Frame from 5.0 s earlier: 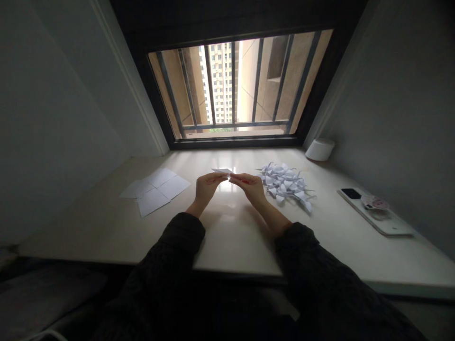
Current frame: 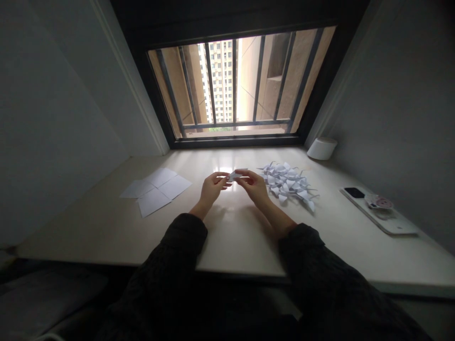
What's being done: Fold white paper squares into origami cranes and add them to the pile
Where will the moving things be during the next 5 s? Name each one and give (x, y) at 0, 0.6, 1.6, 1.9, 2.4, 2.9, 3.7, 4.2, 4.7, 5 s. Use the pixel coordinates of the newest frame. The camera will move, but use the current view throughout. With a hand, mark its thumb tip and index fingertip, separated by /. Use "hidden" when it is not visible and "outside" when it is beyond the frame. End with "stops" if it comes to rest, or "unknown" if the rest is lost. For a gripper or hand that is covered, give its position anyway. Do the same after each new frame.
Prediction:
white origami paper crane: (233, 176) (236, 178) (236, 175) (236, 174) (238, 172) stops

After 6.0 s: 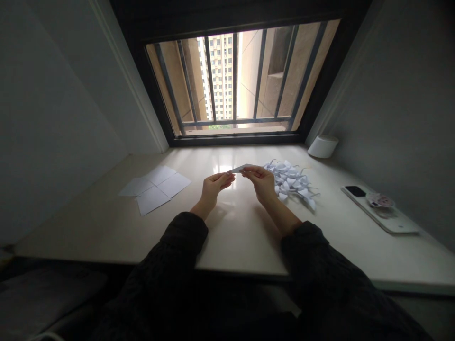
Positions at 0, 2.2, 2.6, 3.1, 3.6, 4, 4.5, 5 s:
white origami paper crane: (240, 169) (242, 173) (244, 175) (244, 174) (244, 177) (241, 171) (241, 170) (234, 174)
left hand: (231, 173)/(232, 173) (234, 178)/(233, 181) (236, 181)/(236, 183) (237, 182)/(236, 184) (238, 182)/(238, 185) (236, 180)/(236, 182) (238, 182)/(236, 180) (232, 178)/(232, 177)

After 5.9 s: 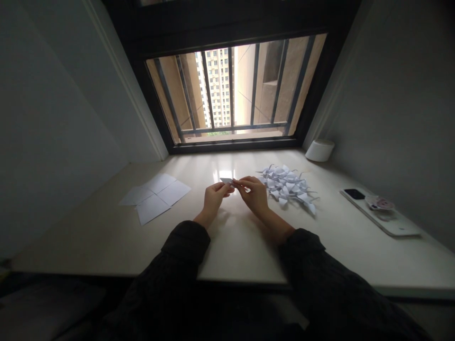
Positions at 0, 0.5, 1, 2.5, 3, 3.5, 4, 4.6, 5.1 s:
white origami paper crane: (228, 181) (229, 180) (232, 181) (236, 176) (237, 177) (238, 176) (233, 178) (230, 184) (231, 185)
left hand: (232, 183)/(233, 185) (232, 184)/(233, 182) (233, 185)/(231, 180) (233, 186)/(233, 181) (233, 185)/(230, 176) (234, 185)/(234, 180) (231, 183)/(227, 174) (230, 182)/(231, 183) (231, 182)/(232, 184)

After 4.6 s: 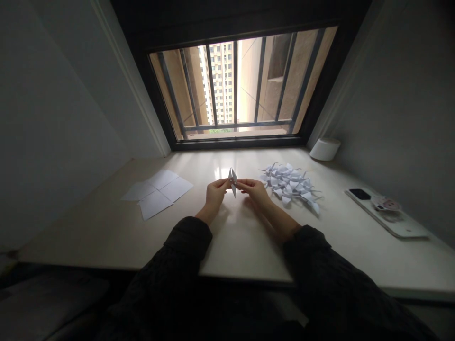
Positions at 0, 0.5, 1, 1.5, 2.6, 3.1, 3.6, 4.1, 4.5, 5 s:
white origami paper crane: (233, 181) (234, 182) (233, 184) (231, 182) (226, 184) (228, 186) (232, 190) (233, 192) (233, 190) (234, 188)
left hand: (233, 179)/(234, 180) (234, 179)/(235, 182) (235, 181)/(235, 184) (232, 177)/(232, 182) (225, 175)/(227, 178) (229, 176)/(230, 182) (234, 181)/(232, 189) (235, 182)/(234, 189) stops
right hand: (235, 183)/(234, 182) (237, 182)/(235, 185) (235, 184)/(235, 187) (232, 185)/(231, 190) (230, 193)/(230, 183) (230, 193)/(228, 184) (232, 191)/(231, 190) (232, 193)/(231, 193) (231, 189)/(232, 190) (233, 187)/(233, 189)

